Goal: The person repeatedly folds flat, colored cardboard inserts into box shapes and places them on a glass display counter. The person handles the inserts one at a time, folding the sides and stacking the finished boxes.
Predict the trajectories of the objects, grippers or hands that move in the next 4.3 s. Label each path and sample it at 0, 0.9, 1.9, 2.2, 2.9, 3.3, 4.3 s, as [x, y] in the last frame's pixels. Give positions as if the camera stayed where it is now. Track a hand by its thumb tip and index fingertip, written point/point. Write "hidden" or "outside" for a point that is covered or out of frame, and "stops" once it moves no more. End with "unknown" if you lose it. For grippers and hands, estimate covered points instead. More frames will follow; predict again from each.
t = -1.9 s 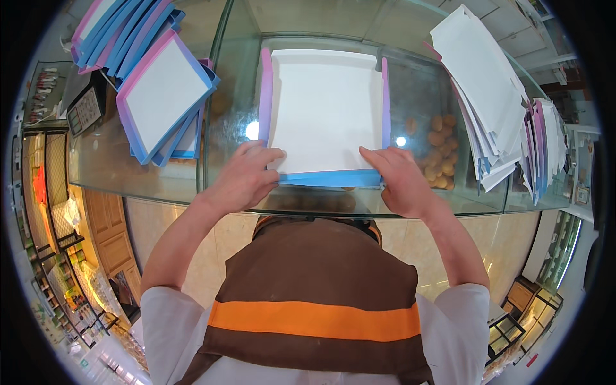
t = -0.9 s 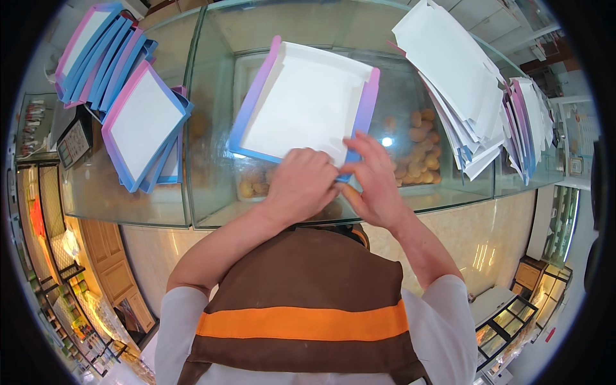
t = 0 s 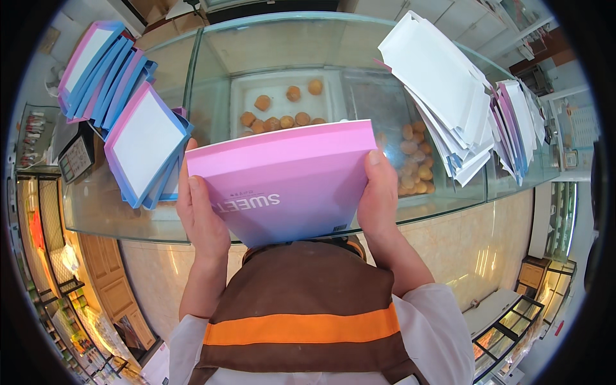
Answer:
pink and blue cardboard box: [284, 183] [293, 188] [287, 159] [291, 155] [300, 135] [136, 124] [145, 140]
pink and blue cardboard box: [436, 77] [436, 77] [436, 77] [436, 77] [436, 77] [436, 77] [437, 28]
left hand: [189, 172]/[195, 146] [199, 176]/[211, 166] [254, 219]/[257, 214] [307, 208]/[308, 201] [294, 192]/[297, 184] [151, 166]/[152, 157] [188, 151]/[161, 117]
right hand: [374, 148]/[354, 142] [388, 163]/[370, 165] [350, 198]/[325, 181] [354, 191]/[328, 170] [353, 194]/[357, 182] [402, 126]/[417, 107] [537, 108]/[527, 90]

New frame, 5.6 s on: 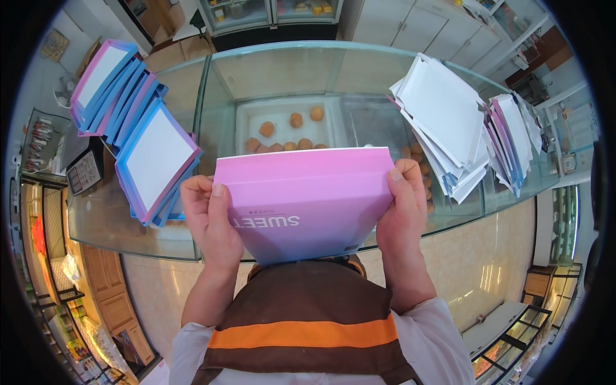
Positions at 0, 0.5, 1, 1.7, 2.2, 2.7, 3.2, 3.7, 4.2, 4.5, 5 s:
pink and blue cardboard box: [306, 202] [304, 188] [305, 184] [303, 177] [307, 172] [310, 169] [291, 144] [293, 198] [299, 210] stops
left hand: [213, 187]/[212, 178] [202, 164]/[214, 159] [252, 238]/[254, 231] [268, 237]/[271, 234] [338, 226]/[335, 221] [338, 226]/[338, 223] [261, 180]/[266, 168] [210, 175]/[210, 150] [219, 188]/[220, 177] [221, 191]/[226, 194] [220, 193]/[227, 192]
right hand: [396, 171]/[390, 172] [400, 155]/[388, 154] [362, 219]/[362, 218] [352, 222]/[336, 209] [364, 217]/[342, 195] [357, 225]/[361, 214] [375, 169]/[391, 143] [355, 168]/[347, 150] [379, 179]/[377, 174] [378, 181]/[377, 188] [375, 186]/[364, 185]

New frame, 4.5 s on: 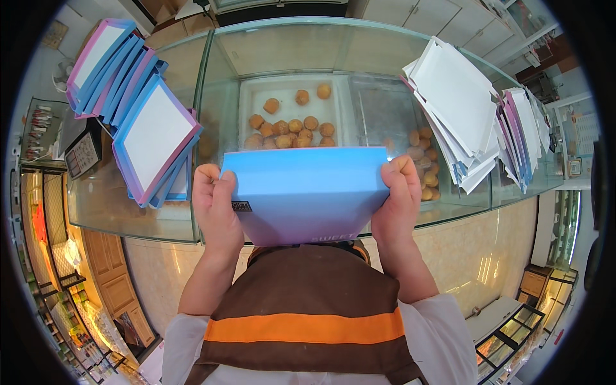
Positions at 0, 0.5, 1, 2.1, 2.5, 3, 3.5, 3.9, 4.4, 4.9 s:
pink and blue cardboard box: [304, 194] [303, 194] [304, 170] [306, 153] [272, 97] [148, 118] [149, 126] stops
left hand: [221, 170]/[226, 174] [220, 172]/[227, 172] [262, 220]/[268, 217] [339, 206]/[343, 200] [246, 172]/[253, 166] [146, 159]/[142, 150] [179, 183]/[177, 175] [204, 189]/[202, 184] [244, 272]/[241, 270] [254, 273]/[252, 272]
right hand: [391, 164]/[389, 172] [387, 170]/[374, 168] [358, 215]/[353, 210] [358, 204]/[359, 195] [372, 192]/[379, 177] outside [446, 130]/[450, 121] [447, 131]/[448, 127] stops

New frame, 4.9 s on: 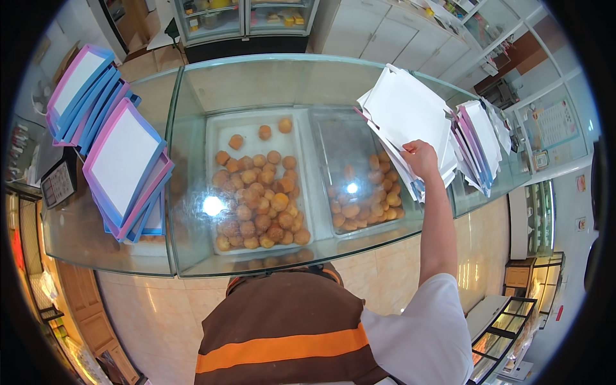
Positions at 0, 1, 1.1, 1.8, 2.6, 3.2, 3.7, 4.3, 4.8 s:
flat white and pink cardboard insert: [409, 114] [412, 112] [411, 112] [412, 113] [352, 143] [284, 178] [282, 177] [280, 174] [269, 179]
black smartphone: hidden hidden hidden [193, 347] [120, 257] [113, 243] [114, 245] [118, 255] [121, 258]
left hand: [232, 304]/[230, 303] [238, 311]/[235, 311] [238, 312]/[236, 312] [191, 367]/[190, 364] [130, 275]/[131, 275] [121, 246]/[111, 255] [124, 247]/[107, 255] [132, 262]/[121, 268] [119, 283]/[127, 277]
right hand: [403, 152]/[406, 148] [411, 139]/[412, 141] [411, 139]/[412, 141] [414, 132]/[416, 135] unknown

